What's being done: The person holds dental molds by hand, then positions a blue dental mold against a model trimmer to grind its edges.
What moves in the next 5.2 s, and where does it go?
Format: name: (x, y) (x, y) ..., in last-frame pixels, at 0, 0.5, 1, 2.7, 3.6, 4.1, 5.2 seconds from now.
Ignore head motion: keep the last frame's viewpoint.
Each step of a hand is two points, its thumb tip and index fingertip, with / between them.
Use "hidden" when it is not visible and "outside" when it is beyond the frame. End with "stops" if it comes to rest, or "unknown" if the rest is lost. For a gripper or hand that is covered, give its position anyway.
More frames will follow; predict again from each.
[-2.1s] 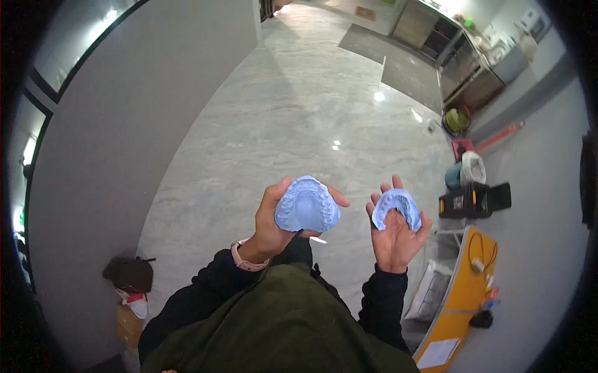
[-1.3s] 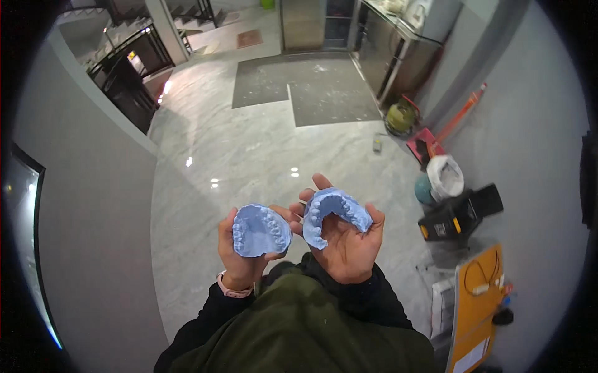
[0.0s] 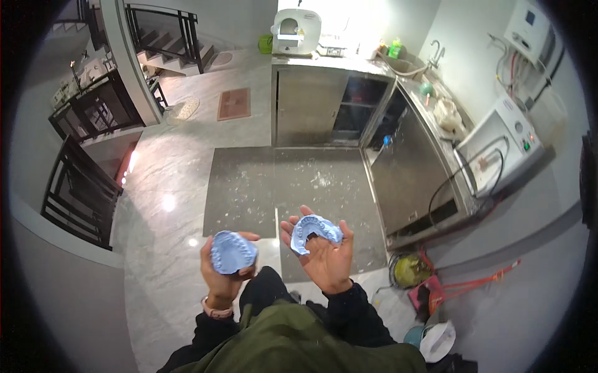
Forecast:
blue upper dental mold with full palate: (233, 253) (281, 35) (319, 14) (380, 18) (335, 11) (286, 11) (248, 2)
blue horseshoe-shaped lower dental mold: (315, 229) (330, 140) (343, 67) (340, 54) stops
left hand: (205, 232)/(251, 235) (274, 29)/(284, 33) (315, 11)/(321, 15) (377, 15)/(379, 19) (330, 9)/(335, 11) (281, 10)/(286, 11) (244, 2)/(249, 3)
right hand: (343, 218)/(303, 206) (332, 68)/(322, 71) (346, 26)/(341, 28) (418, 33)/(419, 35) outside outside outside

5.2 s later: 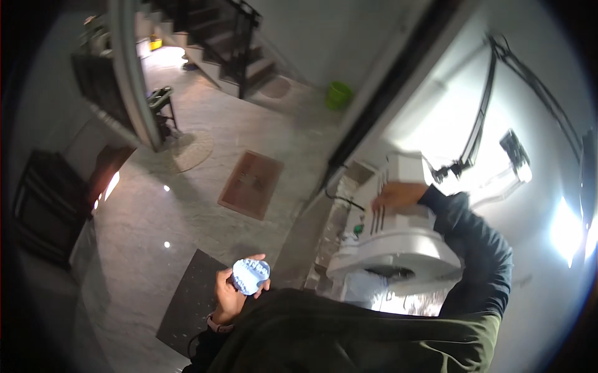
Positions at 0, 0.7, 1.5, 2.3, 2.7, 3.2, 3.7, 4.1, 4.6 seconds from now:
blue upper dental mold with full palate: (250, 276) (426, 277) (425, 275) (421, 268) (421, 266) (422, 265) (422, 265) (421, 264) (416, 263)
left hand: (228, 263)/(263, 256) (419, 292)/(424, 265) (418, 286)/(422, 276) (413, 276)/(421, 265) stops
right hand: (374, 202)/(374, 206) (434, 295)/(437, 285) (424, 289)/(425, 280) (419, 280)/(423, 273) (419, 281)/(423, 271) (419, 280)/(423, 270) (420, 276)/(423, 269) stops

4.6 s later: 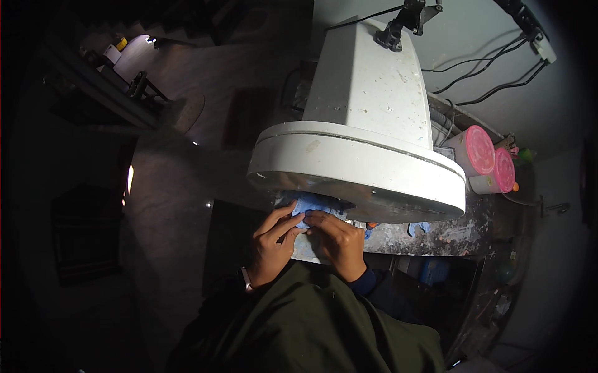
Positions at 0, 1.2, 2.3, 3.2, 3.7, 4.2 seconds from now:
blue upper dental mold with full palate: (308, 207) (309, 206) (308, 199) (305, 192) (302, 197) (299, 198)
left hand: (298, 225)/(302, 210) (290, 217)/(301, 205) (284, 206)/(295, 196) (280, 195)/(292, 188) (279, 210)/(290, 197) (290, 217)/(301, 204)
right hand: (317, 231)/(311, 218) (311, 226)/(309, 216) (303, 217)/(304, 207) (295, 210)/(301, 199) (290, 214)/(299, 205) (309, 223)/(307, 210)

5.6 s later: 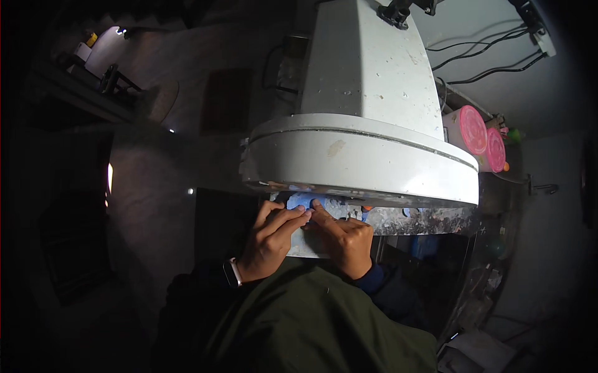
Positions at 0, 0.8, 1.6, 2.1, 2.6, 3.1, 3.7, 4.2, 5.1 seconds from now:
blue upper dental mold with full palate: (304, 202) (303, 203) (304, 199) (303, 200) (301, 201) (304, 204) (306, 226) (315, 217) (334, 222)
left hand: (286, 223)/(306, 209) (287, 220)/(305, 210) (287, 217)/(305, 204) (286, 220)/(304, 205) (291, 220)/(304, 211) (286, 221)/(304, 210) (304, 241)/(292, 212) (313, 223)/(303, 212) (322, 229)/(318, 220)
right hand: (324, 225)/(314, 209) (323, 224)/(314, 211) (317, 221)/(312, 210) (321, 222)/(317, 213) (324, 222)/(313, 212) (314, 223)/(313, 217) (314, 246)/(311, 238) (323, 241)/(323, 226) (344, 240)/(359, 238)

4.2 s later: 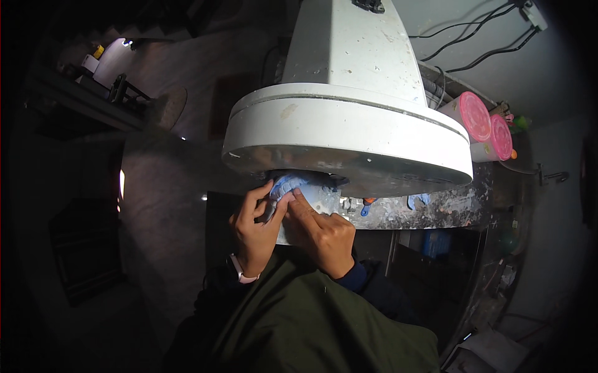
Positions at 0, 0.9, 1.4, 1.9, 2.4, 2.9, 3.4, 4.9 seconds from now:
blue upper dental mold with full palate: (287, 189) (305, 193) (329, 203) (340, 203) (349, 202) (352, 208) (345, 210) (344, 212)
left hand: (285, 196)/(273, 183) (292, 200)/(286, 189) (319, 204)/(315, 198) (331, 205)/(327, 199) (340, 201)/(337, 206) (345, 209)/(337, 218) (341, 211)/(331, 220) (339, 215)/(332, 224)
right hand: (297, 215)/(296, 199) (318, 214)/(333, 211) (334, 214)/(352, 219) (351, 211)/(358, 215) (360, 215)/(362, 209) (366, 219)/(370, 220) (358, 213)/(360, 214) (353, 217)/(361, 225)

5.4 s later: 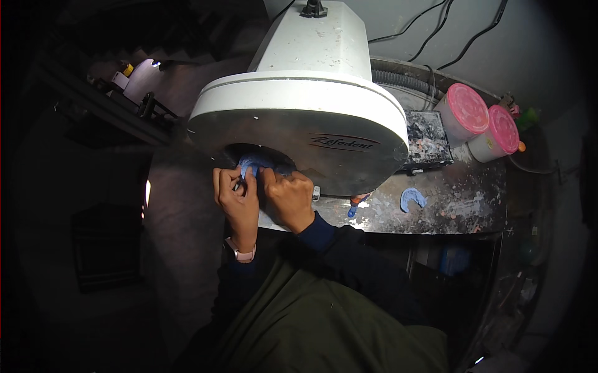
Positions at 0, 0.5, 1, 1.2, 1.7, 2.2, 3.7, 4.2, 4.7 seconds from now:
blue upper dental mold with full palate: (252, 167) (247, 169) (245, 168) (248, 168) (251, 166) (253, 165) (244, 173) (232, 185) (236, 179)
left hand: (250, 169)/(241, 174) (242, 171)/(231, 166) (238, 166)/(233, 160) (241, 166)/(235, 160) (244, 164)/(238, 159) (245, 165)/(240, 159) (237, 172)/(230, 167) (225, 184)/(218, 180) (230, 180)/(224, 182)
right hand: (269, 179)/(271, 181) (260, 188)/(254, 168) (266, 193)/(254, 166) (267, 195)/(257, 167) (263, 195)/(259, 166) (259, 194)/(260, 167) (250, 203)/(252, 174) (238, 213)/(239, 185) (243, 203)/(243, 177)

